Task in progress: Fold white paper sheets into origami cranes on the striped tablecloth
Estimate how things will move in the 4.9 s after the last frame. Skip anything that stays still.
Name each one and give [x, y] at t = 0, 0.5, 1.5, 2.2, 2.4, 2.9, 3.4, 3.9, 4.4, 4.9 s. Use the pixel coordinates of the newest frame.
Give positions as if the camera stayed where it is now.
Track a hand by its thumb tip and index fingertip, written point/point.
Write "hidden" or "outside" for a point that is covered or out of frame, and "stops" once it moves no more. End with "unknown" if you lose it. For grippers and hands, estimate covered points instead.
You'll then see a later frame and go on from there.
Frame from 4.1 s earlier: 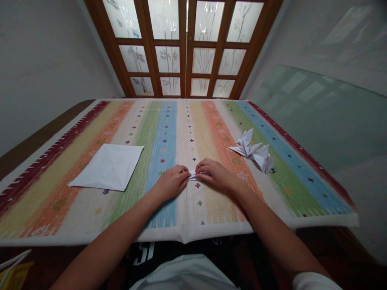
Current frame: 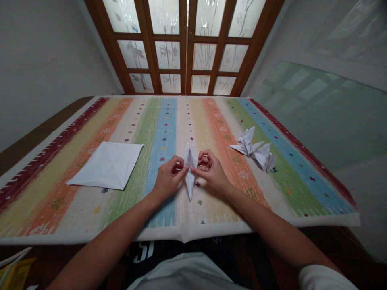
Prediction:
white origami paper crane: [190, 168] [191, 159] [192, 160] [189, 161] [190, 160] [192, 158] [189, 158] [190, 160] [190, 169] [193, 172]
left hand: [188, 167]/[184, 168] [193, 170]/[190, 169] [192, 177]/[192, 169] [188, 166]/[184, 168] [187, 167]/[186, 168] [190, 169]/[190, 164] [186, 167]/[181, 160] [188, 170]/[180, 158] [193, 178]/[190, 172] [196, 184]/[193, 176]
right hand: [189, 172]/[198, 161] [189, 171]/[195, 170] [192, 171]/[195, 167] [191, 171]/[192, 167] [192, 170]/[192, 168] [191, 170]/[193, 169] [193, 166]/[196, 160] [193, 168]/[198, 161] [196, 163]/[194, 157] [197, 166]/[197, 165]

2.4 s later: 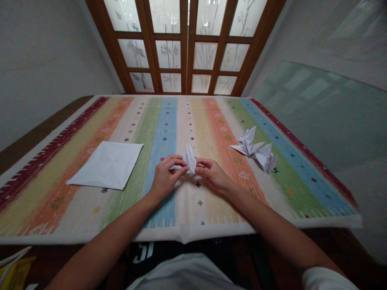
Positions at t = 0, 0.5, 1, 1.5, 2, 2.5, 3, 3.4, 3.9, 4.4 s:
white origami paper crane: [190, 160] [193, 158] [189, 158] [190, 160] [190, 169] [193, 172] stops
left hand: [187, 167]/[186, 168] [190, 169]/[190, 164] [186, 167]/[181, 160] [189, 170]/[180, 158] [194, 178]/[190, 172] [196, 184]/[193, 176] stops
right hand: [193, 170]/[192, 168] [191, 171]/[194, 169] [194, 166]/[197, 160] [193, 168]/[198, 161] [196, 163]/[195, 157] [198, 166]/[198, 165] [197, 168]/[200, 168] [197, 169]/[198, 168] [197, 170]/[202, 168] [197, 167]/[206, 162]

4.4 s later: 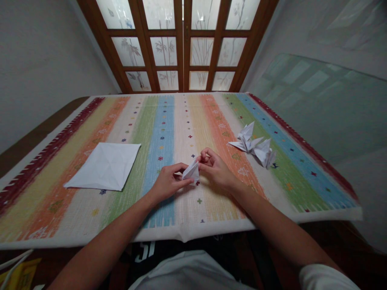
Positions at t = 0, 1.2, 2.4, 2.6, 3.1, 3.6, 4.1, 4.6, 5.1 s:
white origami paper crane: [192, 171] [190, 168] [186, 165] [185, 165] [186, 165] [184, 165] [188, 164] [190, 164] [193, 164]
left hand: [194, 180]/[193, 175] [191, 177]/[191, 170] [181, 162]/[175, 168] [179, 159]/[172, 166] [175, 162]/[180, 159] [178, 159]/[174, 163] [180, 162]/[178, 158] [186, 168]/[183, 163] [185, 167]/[183, 164]
right hand: [195, 165]/[204, 160] [194, 163]/[202, 158] [188, 171]/[192, 170] [188, 172]/[191, 171] [190, 173]/[193, 171] [190, 172]/[193, 172] [192, 167]/[196, 165] [195, 166]/[196, 163] [197, 165]/[199, 158]

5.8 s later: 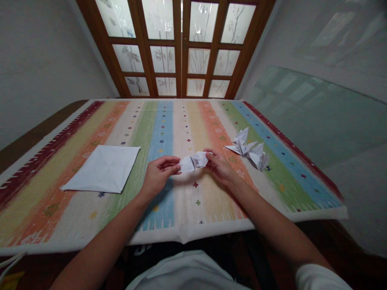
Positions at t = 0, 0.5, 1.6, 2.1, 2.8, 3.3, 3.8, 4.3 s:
white origami paper crane: [193, 163] [237, 128] [252, 145] stops
creased white square paper sheet: [105, 169] [105, 169] [166, 174] [183, 182] [190, 163] [192, 157] [184, 154] [182, 159]
left hand: [184, 166]/[179, 162] [173, 161]/[174, 159] [191, 198]/[199, 195] [178, 179]/[188, 178] [166, 155]/[178, 163] [178, 164]/[177, 166] [168, 157]/[163, 156] [170, 161]/[168, 155]
right hand: [206, 154]/[204, 153] [241, 135]/[241, 134] [203, 160]/[199, 161] [203, 169]/[192, 169] [205, 153]/[208, 159] [209, 156]/[208, 148] [207, 162]/[199, 151] [202, 164]/[203, 163]

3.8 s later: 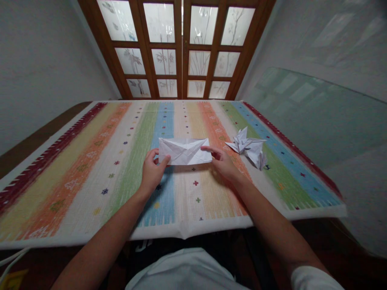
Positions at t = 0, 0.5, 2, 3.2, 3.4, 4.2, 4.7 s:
creased white square paper sheet: [184, 152] [182, 157] [184, 155] [186, 165] [186, 165] [192, 177] [193, 177]
left hand: [168, 156]/[164, 155] [171, 160]/[169, 154] [186, 170]/[176, 150] [188, 170]/[186, 159] [186, 170]/[178, 148] [185, 178]/[192, 162] [188, 180]/[197, 166]
right hand: [207, 161]/[199, 150] [202, 163]/[203, 162] [192, 172]/[190, 164] [193, 174]/[188, 161] [193, 171]/[189, 158] [192, 170]/[190, 166] [192, 169]/[189, 165]

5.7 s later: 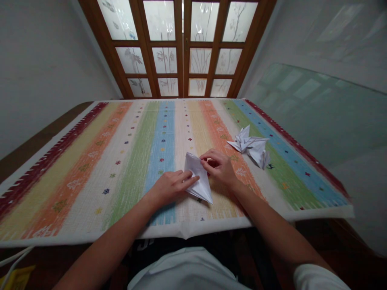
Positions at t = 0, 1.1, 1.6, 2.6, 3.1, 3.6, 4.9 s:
creased white square paper sheet: [198, 177] [190, 168] [190, 172] [192, 171] [192, 171] [191, 171] [193, 166]
left hand: [186, 185]/[198, 180] [181, 166]/[177, 159] [189, 184]/[190, 174] [187, 175]/[186, 173] [185, 175]/[188, 174] [183, 175]/[188, 158] [183, 171]/[182, 158]
right hand: [200, 161]/[199, 163] [200, 162]/[197, 152] [202, 172]/[192, 173] [196, 173]/[195, 172] [197, 167]/[194, 159] [197, 167]/[192, 163] [203, 170]/[201, 169]

